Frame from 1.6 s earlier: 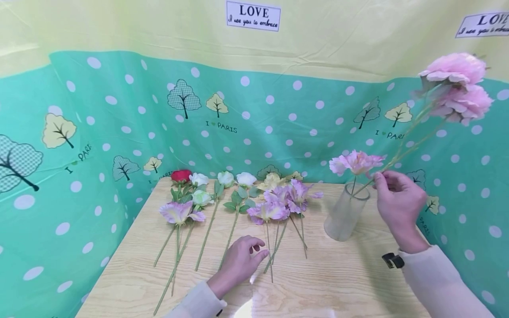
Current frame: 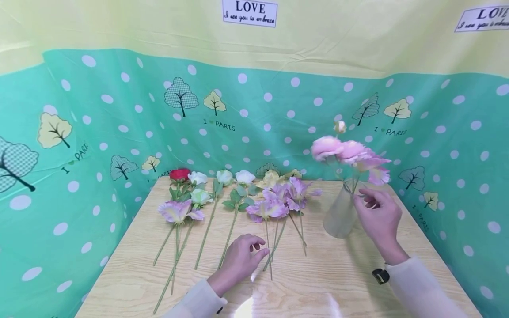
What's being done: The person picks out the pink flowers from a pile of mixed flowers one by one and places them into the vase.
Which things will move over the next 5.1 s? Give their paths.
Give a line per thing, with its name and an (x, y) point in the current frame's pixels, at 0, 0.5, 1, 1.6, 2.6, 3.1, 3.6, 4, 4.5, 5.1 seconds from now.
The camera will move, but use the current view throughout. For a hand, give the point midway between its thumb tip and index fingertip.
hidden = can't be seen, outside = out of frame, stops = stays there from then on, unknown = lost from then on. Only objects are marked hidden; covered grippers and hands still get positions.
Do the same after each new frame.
pink peony stem with two blooms and a bud: (344, 153) (352, 164) stops
left hand: (264, 250) (260, 249) (248, 245) (222, 240) (179, 244) (174, 251) (173, 254) (173, 253) (171, 253) (172, 247)
right hand: (358, 194) (355, 204) (338, 219) (326, 228) (324, 233) stops

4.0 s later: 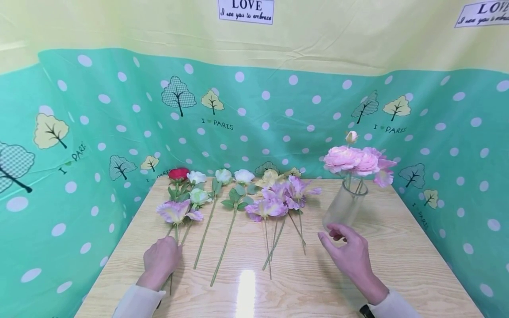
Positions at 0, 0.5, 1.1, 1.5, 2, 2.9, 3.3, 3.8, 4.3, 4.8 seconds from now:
pink-purple iris stem: (177, 214) (176, 214) (180, 208) (184, 201) (190, 196) (214, 192) (224, 191) (234, 191) (238, 191) (249, 191)
left hand: (172, 253) (170, 253) (171, 247) (176, 240) (187, 232) (210, 228) (219, 227) (227, 227) (236, 227) (248, 229)
right hand: (323, 233) (322, 233) (322, 233) (322, 233) (322, 235) (320, 238) (320, 239) (319, 240) (316, 242) (311, 247)

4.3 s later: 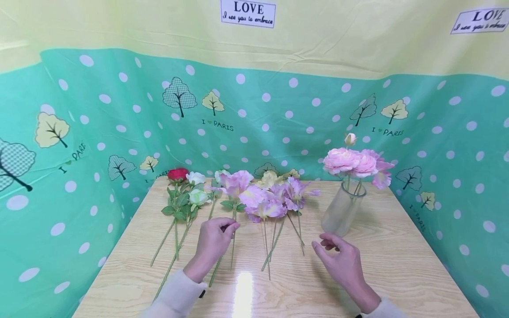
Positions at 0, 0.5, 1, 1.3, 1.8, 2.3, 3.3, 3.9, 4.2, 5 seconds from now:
pink-purple iris stem: (239, 192) (250, 192) (263, 195) (270, 196) (280, 196) (287, 197) (296, 201) (300, 202) (310, 202) (345, 193)
left hand: (236, 227) (247, 229) (258, 230) (264, 231) (275, 232) (284, 233) (292, 236) (295, 235) (290, 233) (269, 232)
right hand: (315, 243) (310, 247) (306, 248) (305, 248) (303, 248) (298, 247) (288, 249) (293, 246) (300, 241) (319, 229)

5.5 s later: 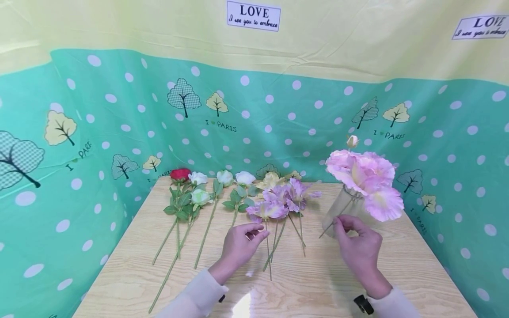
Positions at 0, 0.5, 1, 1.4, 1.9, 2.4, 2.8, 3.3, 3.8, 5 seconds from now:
pink-purple iris stem: (370, 185) (394, 176) (416, 165) (437, 154) (445, 145) (409, 154) (395, 159) (393, 169) stops
left hand: (264, 233) (259, 235) (255, 236) (255, 237) stops
right hand: (337, 222) (354, 213) (370, 200) (383, 189) (389, 177) (375, 187) (366, 194) (361, 201) (354, 213) (324, 242)

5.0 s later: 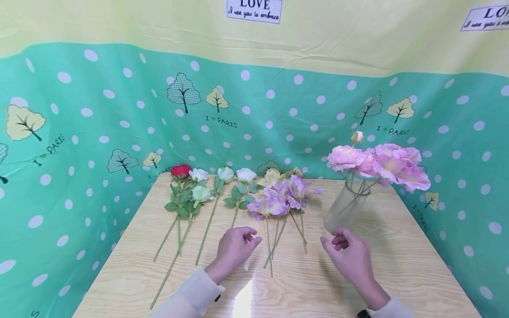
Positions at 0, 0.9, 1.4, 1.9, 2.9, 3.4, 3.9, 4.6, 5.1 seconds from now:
pink-purple iris stem: (267, 208) (267, 208) (267, 209) (267, 208) (268, 194) (279, 193) (288, 195) (297, 199) (303, 202)
left hand: (256, 238) (266, 236) (265, 239) (259, 241) (264, 228) (272, 228) (281, 231) (289, 234) (291, 236)
right hand: (326, 240) (315, 258) (315, 259) (314, 260) (311, 257) (304, 252) (291, 248) stops

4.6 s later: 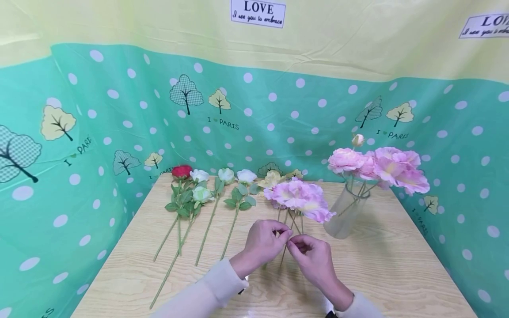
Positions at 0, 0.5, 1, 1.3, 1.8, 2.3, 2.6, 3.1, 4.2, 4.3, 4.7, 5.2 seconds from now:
pink-purple iris stem: (298, 201) (304, 203) (317, 205) (335, 202) (369, 196) (412, 185) (431, 179) (402, 172) (383, 191) stops
left hand: (289, 235) (291, 237) (287, 236) (281, 236) (270, 233) (266, 233) stops
right hand: (287, 245) (289, 246) (301, 238) (313, 231) (343, 217) (372, 198) (386, 185) (377, 188) (359, 212) (357, 214) (344, 223) (327, 235)

